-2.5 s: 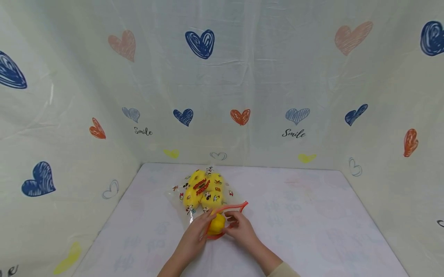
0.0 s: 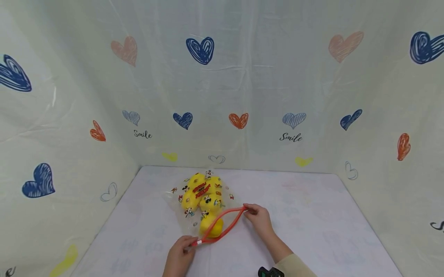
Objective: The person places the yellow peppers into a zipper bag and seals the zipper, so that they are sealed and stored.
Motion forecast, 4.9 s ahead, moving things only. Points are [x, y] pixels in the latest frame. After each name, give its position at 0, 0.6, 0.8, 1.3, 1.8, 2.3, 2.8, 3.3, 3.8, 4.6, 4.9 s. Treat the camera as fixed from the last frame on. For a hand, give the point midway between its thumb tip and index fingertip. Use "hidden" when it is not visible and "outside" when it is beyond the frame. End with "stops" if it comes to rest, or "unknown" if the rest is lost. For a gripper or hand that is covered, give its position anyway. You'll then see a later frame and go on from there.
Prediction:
clear zipper bag with red seal: [206, 205] [207, 203] [209, 203] [214, 203] [221, 203] [227, 205] [239, 209] [249, 213] stops
yellow bell pepper: [212, 225] [213, 222] [215, 220] [218, 213] [228, 204] [231, 201] [240, 205] [248, 210] [250, 213] stops
left hand: [194, 247] [193, 237] [191, 234] [189, 227] [189, 217] [187, 207] [197, 195] [206, 191] [210, 191] stops
right hand: [242, 212] [243, 209] [246, 207] [252, 203] [259, 198] [269, 193] [284, 188] [296, 191] [298, 191] [254, 189] [234, 190]

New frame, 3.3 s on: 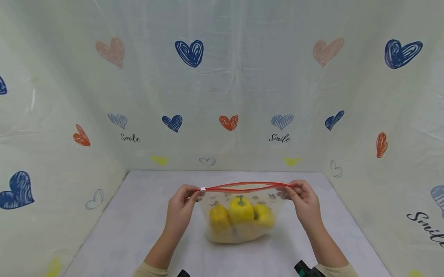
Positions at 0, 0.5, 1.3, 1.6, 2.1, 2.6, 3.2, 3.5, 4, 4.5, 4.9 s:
right hand: [286, 189] [287, 190] [246, 190] [226, 191] [208, 193] [202, 195] [203, 196] [205, 195] [213, 195] [223, 195] [230, 196]

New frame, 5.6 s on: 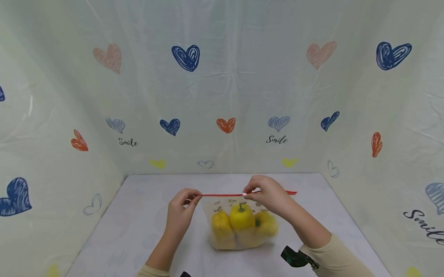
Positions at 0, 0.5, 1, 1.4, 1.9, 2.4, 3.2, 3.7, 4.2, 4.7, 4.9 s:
left hand: [198, 197] [198, 198] [196, 198] [195, 198] [194, 197] [193, 197] [193, 197] [207, 208] [216, 225] stops
right hand: [242, 199] [254, 199] [265, 198] [270, 197] [277, 198] [284, 196] [284, 191] [285, 191] [286, 189] [286, 198] [283, 206]

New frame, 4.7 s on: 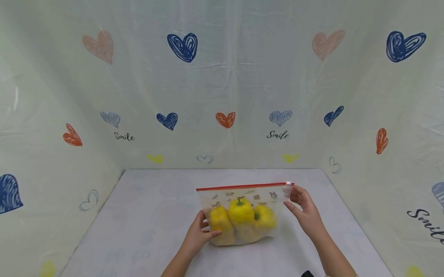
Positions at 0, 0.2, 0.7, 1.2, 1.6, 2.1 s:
clear zipper bag with red seal: [243, 213] [242, 213] [243, 211] [242, 208] [239, 203] [235, 201]
yellow bell pepper: [241, 211] [240, 211] [240, 209] [240, 205] [238, 201] [233, 194]
left hand: [215, 222] [214, 221] [215, 220] [215, 217] [214, 214] [211, 208]
right hand: [286, 196] [283, 203] [270, 214] [266, 213] [263, 207] [258, 202]

